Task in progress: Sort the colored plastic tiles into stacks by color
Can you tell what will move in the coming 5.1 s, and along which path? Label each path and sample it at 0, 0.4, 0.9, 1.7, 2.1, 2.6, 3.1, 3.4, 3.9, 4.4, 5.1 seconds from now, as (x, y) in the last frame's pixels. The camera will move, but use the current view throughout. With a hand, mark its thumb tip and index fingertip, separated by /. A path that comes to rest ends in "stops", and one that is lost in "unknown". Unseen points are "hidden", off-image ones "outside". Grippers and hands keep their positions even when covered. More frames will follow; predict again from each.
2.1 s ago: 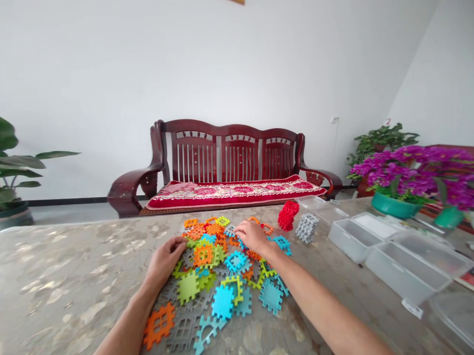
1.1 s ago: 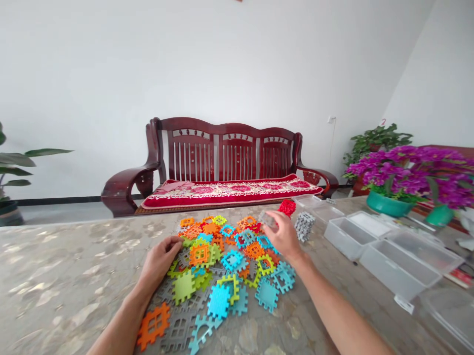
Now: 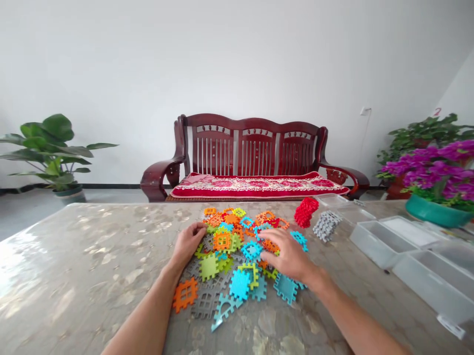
grey solid square tile: hidden hidden hidden (253, 255) (253, 255) (251, 259) (279, 238) (281, 239) (281, 238) (281, 240) (277, 237)
left hand: (207, 229)/(208, 229) (206, 230)/(208, 229) (203, 231)/(203, 225) (202, 234)/(202, 232) (199, 235)/(201, 232) (192, 245)/(197, 240) stops
right hand: (265, 252)/(259, 236) (241, 289)/(234, 267) (273, 237)/(267, 228) (264, 251)/(258, 246) (251, 262)/(256, 254) (258, 261)/(252, 247) (290, 244)/(273, 225) (293, 243)/(288, 230) (281, 243)/(283, 226) (283, 248)/(280, 230) (275, 242)/(277, 232)

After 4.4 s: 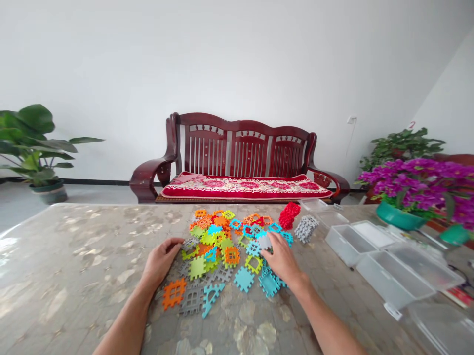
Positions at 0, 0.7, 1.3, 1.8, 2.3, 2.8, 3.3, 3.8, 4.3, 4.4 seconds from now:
grey solid square tile: (264, 242) (261, 239) (312, 214) (307, 216) hidden hidden hidden hidden hidden hidden
grey lattice square tile: (224, 273) (224, 273) (224, 273) (224, 273) (224, 273) (224, 273) (224, 273) (223, 268) (242, 245) (248, 244)
grey lattice square tile: hidden hidden hidden hidden hidden hidden (215, 277) (215, 277) (227, 261) (231, 262)
orange window square tile: (232, 255) (232, 255) (232, 255) (232, 255) (232, 255) (243, 239) (250, 241) (250, 241) hidden hidden
right hand: (265, 249)/(264, 233) (259, 244)/(262, 234) (309, 220)/(311, 209) (305, 220)/(303, 208) (235, 265)/(229, 239) (245, 245)/(241, 228) (225, 281)/(219, 260) (232, 275)/(220, 256) (251, 252)/(240, 235) (256, 250)/(246, 233)

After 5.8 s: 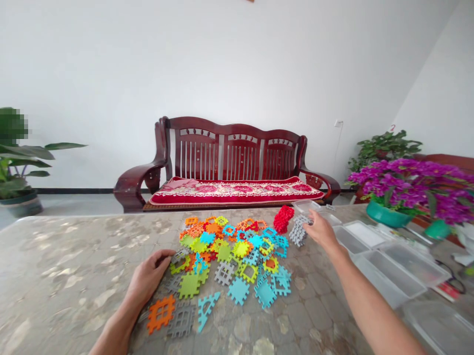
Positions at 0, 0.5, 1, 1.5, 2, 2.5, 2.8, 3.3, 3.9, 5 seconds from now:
grey lattice square tile: (225, 272) (225, 272) (225, 272) (225, 272) (225, 272) (223, 272) (228, 264) (305, 216) hidden hidden
right hand: (304, 223)/(307, 210) (303, 224)/(307, 212) (308, 223)/(313, 211) (304, 223)/(310, 211) (254, 265)/(248, 253) (228, 282)/(224, 270) (237, 273)/(230, 255) (307, 220)/(310, 207) (296, 225)/(293, 215) (191, 296)/(177, 283)

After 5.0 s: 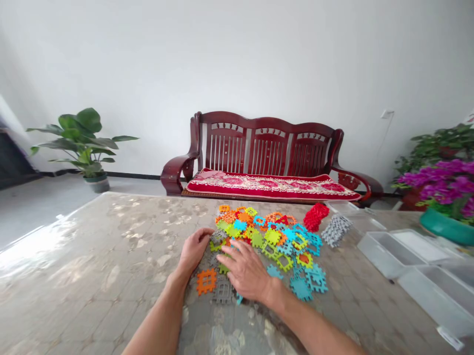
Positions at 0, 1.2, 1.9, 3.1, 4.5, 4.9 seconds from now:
grey window square tile: (218, 236) (224, 235) (258, 241) hidden hidden hidden
green solid square tile: (225, 265) (250, 259) stops
left hand: (209, 237)/(214, 234) (223, 228)/(226, 237) (235, 231)/(238, 231) (201, 232)/(204, 229) stops
right hand: (230, 272)/(219, 259) (251, 260)/(245, 243) (262, 249)/(262, 233) (288, 248)/(281, 241) (225, 265)/(222, 268) (225, 267)/(216, 265)

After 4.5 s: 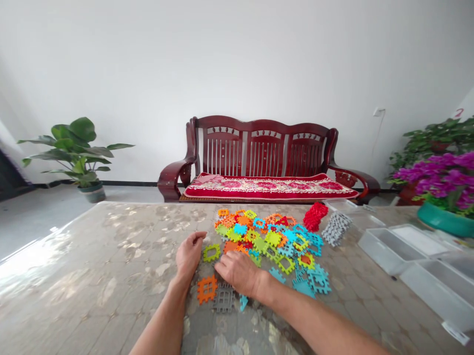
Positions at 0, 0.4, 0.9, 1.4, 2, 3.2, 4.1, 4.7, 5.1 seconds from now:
grey slotted square tile: (219, 271) (219, 271) (267, 236) (270, 236) (299, 226) hidden hidden hidden hidden
grey grid square tile: (224, 300) (224, 300) (224, 300) (224, 300) (224, 300) (224, 300) (293, 237) (291, 241) (289, 243)
right hand: (226, 271)/(223, 274) (226, 273)/(217, 271) (270, 235)/(267, 228) (275, 244)/(270, 228) (299, 228)/(301, 216) (241, 309)/(236, 279) (295, 240)/(285, 229) (293, 246)/(291, 231) (290, 247)/(290, 232)

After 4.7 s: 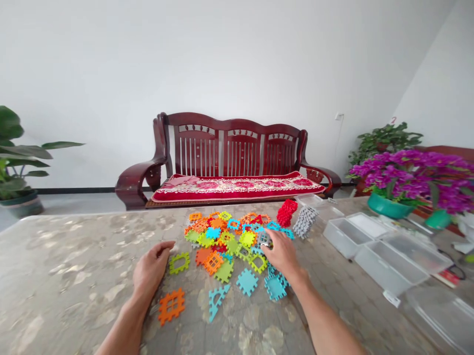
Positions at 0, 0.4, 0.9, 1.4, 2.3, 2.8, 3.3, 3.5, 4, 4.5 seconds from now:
grey grid square tile: (264, 240) (263, 241) (272, 233) (312, 207) hidden hidden hidden hidden hidden hidden
right hand: (266, 244)/(264, 229) (264, 246)/(263, 230) (271, 237)/(271, 223) (310, 211)/(318, 199) (235, 265)/(227, 252) (238, 257)/(229, 245) (232, 262)/(228, 251) (228, 261)/(227, 254) (229, 261)/(230, 252) (224, 259)/(228, 254)

